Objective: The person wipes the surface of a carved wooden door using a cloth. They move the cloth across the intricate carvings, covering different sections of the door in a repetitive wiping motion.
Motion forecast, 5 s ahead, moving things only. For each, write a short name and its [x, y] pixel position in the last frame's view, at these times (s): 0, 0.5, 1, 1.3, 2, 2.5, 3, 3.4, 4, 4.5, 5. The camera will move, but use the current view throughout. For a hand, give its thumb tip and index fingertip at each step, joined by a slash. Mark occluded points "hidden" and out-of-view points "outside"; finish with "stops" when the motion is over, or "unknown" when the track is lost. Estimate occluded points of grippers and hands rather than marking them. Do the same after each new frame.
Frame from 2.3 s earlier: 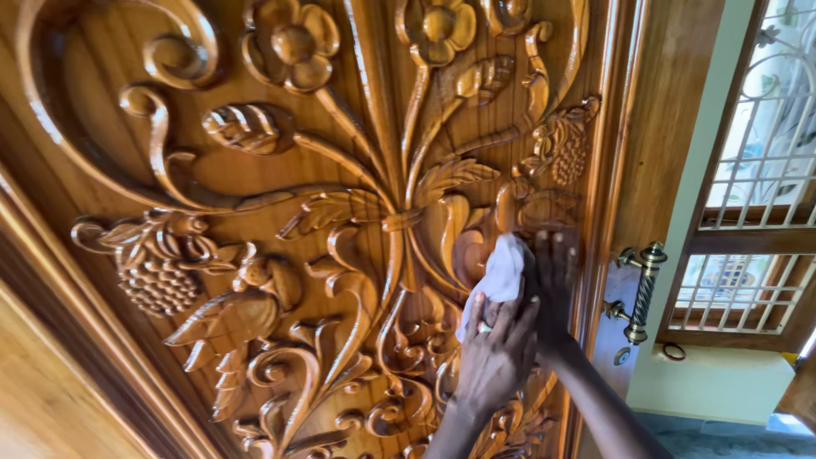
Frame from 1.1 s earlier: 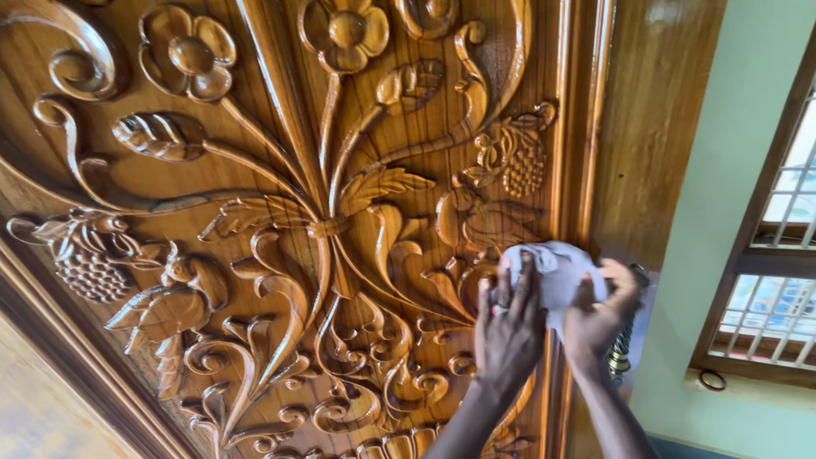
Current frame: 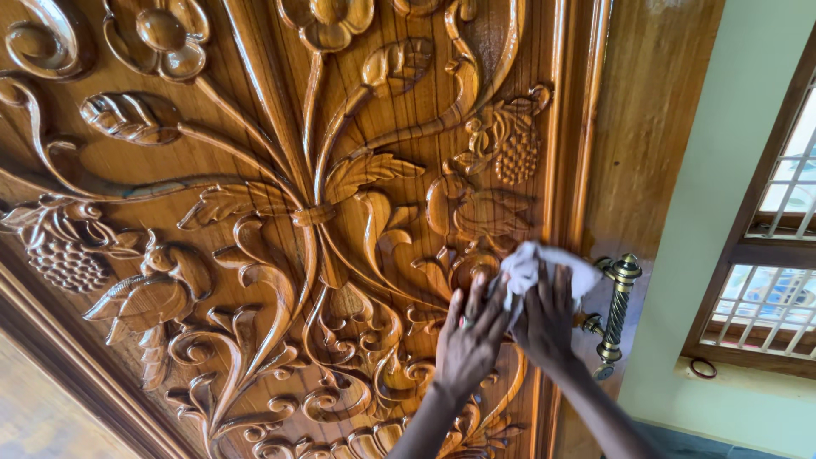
pale pink cloth: [542, 272] [466, 340] [340, 378] [317, 389] outside outside outside outside [147, 412] [223, 342] [204, 342]
left hand: [493, 326]/[516, 296] [398, 395]/[414, 365] [295, 411]/[285, 395] [245, 424]/[239, 422] outside [6, 397]/outside [26, 444]/outside outside [166, 428]/[119, 406] [254, 349]/[220, 304] [218, 363]/[191, 319]
right hand: [520, 308]/[528, 276] [448, 359]/[461, 326] [331, 402]/[329, 361] [325, 399]/[330, 361] outside [7, 407]/outside [24, 444]/[2, 406] outside [187, 421]/[197, 370] [288, 362]/[295, 323] [213, 377]/[216, 339]

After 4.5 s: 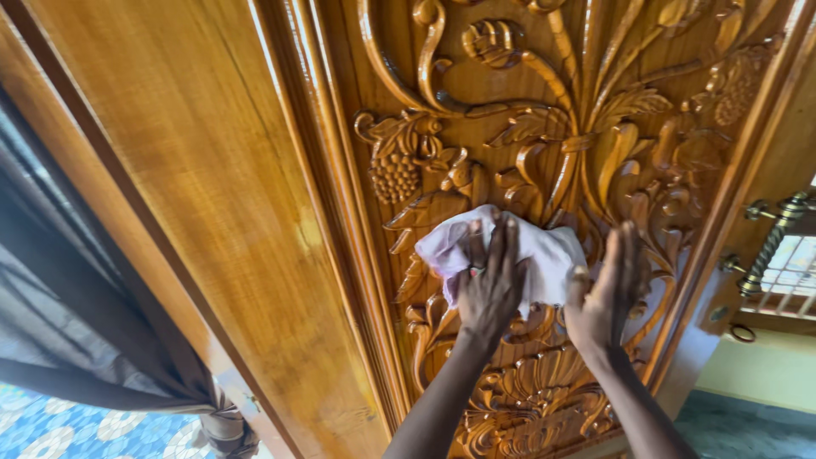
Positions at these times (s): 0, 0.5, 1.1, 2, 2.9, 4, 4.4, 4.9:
pale pink cloth: [504, 255] [484, 255] [493, 241] [586, 220] [715, 227] [652, 324] [684, 213] [568, 271]
left hand: [527, 263]/[510, 221] [489, 275]/[483, 233] [494, 266]/[475, 228] [589, 240]/[580, 202] [719, 254]/[722, 206] [635, 345]/[638, 321] [670, 241]/[678, 200] [568, 298]/[540, 266]
right hand: [580, 268]/[615, 230] [485, 286]/[505, 251] [502, 261]/[519, 220] [597, 235]/[620, 195] [729, 252]/[749, 223] [658, 340]/[675, 311] [688, 236]/[707, 202] [572, 302]/[573, 265]

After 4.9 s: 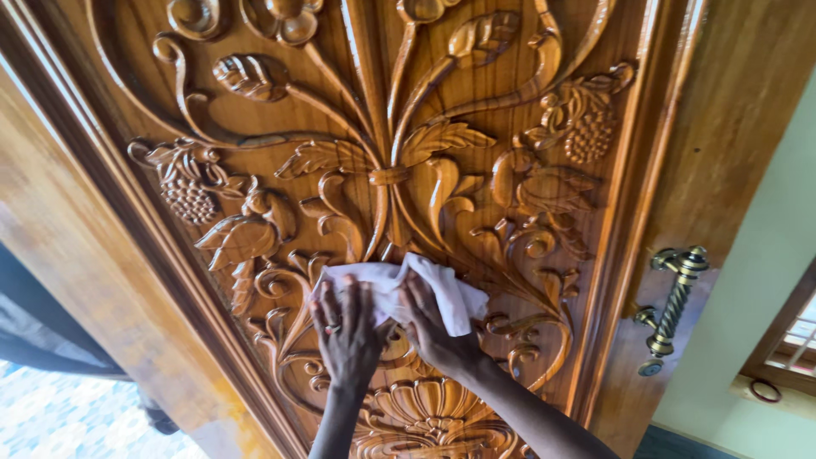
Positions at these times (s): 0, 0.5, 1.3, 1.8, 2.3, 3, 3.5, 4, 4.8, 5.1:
pale pink cloth: [402, 291] [421, 269] [327, 264] [230, 293] [172, 369] [142, 286] [112, 270] [209, 367] [273, 316] [296, 283]
left hand: [393, 318]/[363, 282] [411, 290]/[383, 254] [315, 286]/[301, 250] [204, 311]/[185, 284] [147, 394]/[114, 401] [131, 276]/[80, 255] [99, 264]/[42, 235] [208, 369]/[173, 355] [276, 314]/[232, 286] [313, 267]/[276, 233]
right hand: [408, 323]/[406, 285] [434, 307]/[429, 274] [316, 288]/[339, 253] [208, 312]/[218, 271] [184, 387]/[159, 357] [166, 294]/[145, 261] [139, 272]/[113, 242] [220, 383]/[210, 356] [326, 326]/[332, 289] [388, 264]/[414, 229]

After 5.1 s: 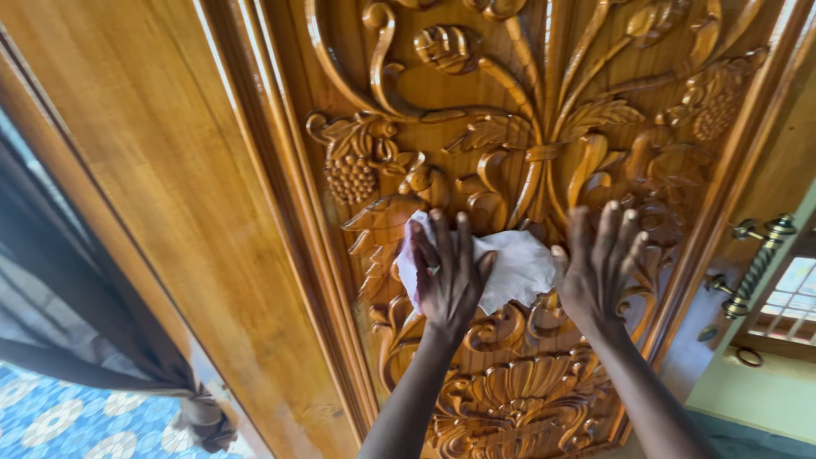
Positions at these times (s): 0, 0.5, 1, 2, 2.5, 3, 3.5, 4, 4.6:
pale pink cloth: [478, 265] [486, 270] [453, 263] [591, 204] [678, 212] [650, 278] [666, 342] [625, 356] [604, 360]
left hand: [492, 248]/[455, 216] [469, 266]/[442, 234] [437, 278]/[395, 249] [583, 220]/[540, 186] [690, 231]/[673, 193] [632, 294]/[646, 273] [645, 293]/[634, 304] [603, 306]/[595, 318] [595, 321]/[585, 333]
right hand: [554, 244]/[586, 206] [466, 296]/[488, 256] [451, 274]/[464, 230] [595, 215]/[624, 160] [725, 211]/[751, 171] [678, 294]/[702, 262] [676, 343]/[701, 306] [649, 342]/[644, 332] [612, 352]/[614, 339]

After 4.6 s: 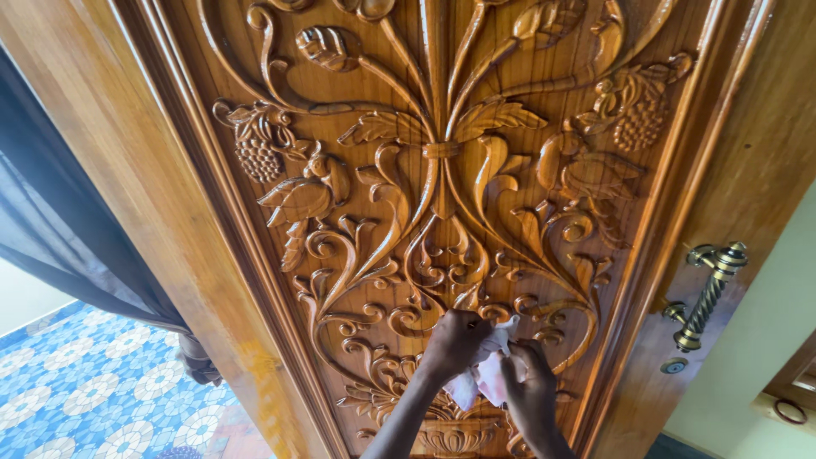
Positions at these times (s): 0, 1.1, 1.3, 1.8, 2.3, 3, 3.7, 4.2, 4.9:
pale pink cloth: [487, 363] [534, 394] [525, 372] [497, 309] [448, 268] [349, 269] [214, 278] [226, 275] [335, 262]
left hand: [486, 324]/[480, 334] [513, 367]/[510, 338] [471, 372]/[474, 355] [392, 319]/[412, 293] [430, 268]/[406, 252] [328, 263]/[294, 229] [175, 267]/[142, 245] [202, 274]/[183, 258] [330, 261]/[303, 227]
right hand: [499, 357]/[504, 345] [513, 331]/[508, 331] [534, 312]/[530, 299] [573, 260]/[574, 249] [484, 258]/[501, 241] [356, 262]/[385, 229] [224, 272]/[232, 239] [219, 274]/[224, 241] [356, 270]/[371, 232]

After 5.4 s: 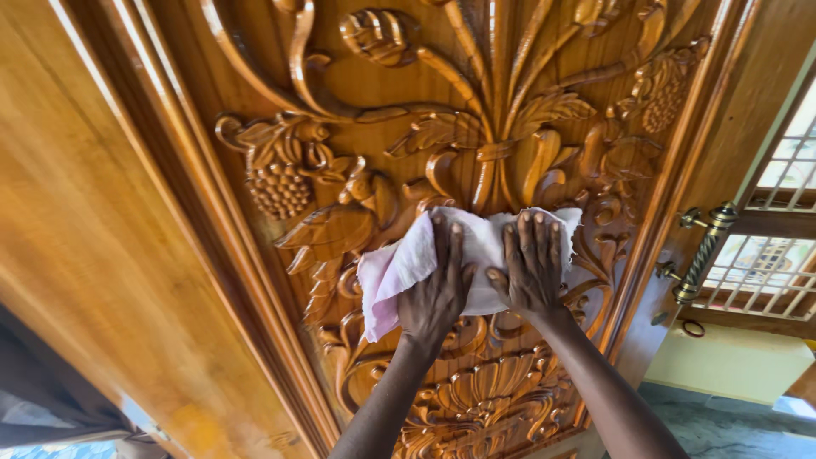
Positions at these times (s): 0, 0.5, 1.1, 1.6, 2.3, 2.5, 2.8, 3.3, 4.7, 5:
pale pink cloth: [465, 264] [529, 243] [610, 226] [624, 233] [640, 209] [618, 253] [578, 300] [526, 298] [290, 390] [274, 396]
left hand: [473, 262]/[452, 226] [546, 249]/[534, 206] [618, 223]/[632, 183] [636, 232]/[646, 195] [643, 211]/[639, 172] [615, 254]/[601, 224] [573, 304]/[548, 283] [510, 298]/[470, 285] [205, 413]/[196, 418] [227, 421]/[201, 446]
right hand: [492, 271]/[509, 225] [559, 255]/[577, 210] [646, 220]/[675, 190] [636, 236]/[650, 207] [663, 199]/[683, 162] [644, 244]/[656, 213] [590, 295]/[617, 269] [533, 291]/[566, 264] [296, 402]/[293, 367] [271, 403]/[258, 370]

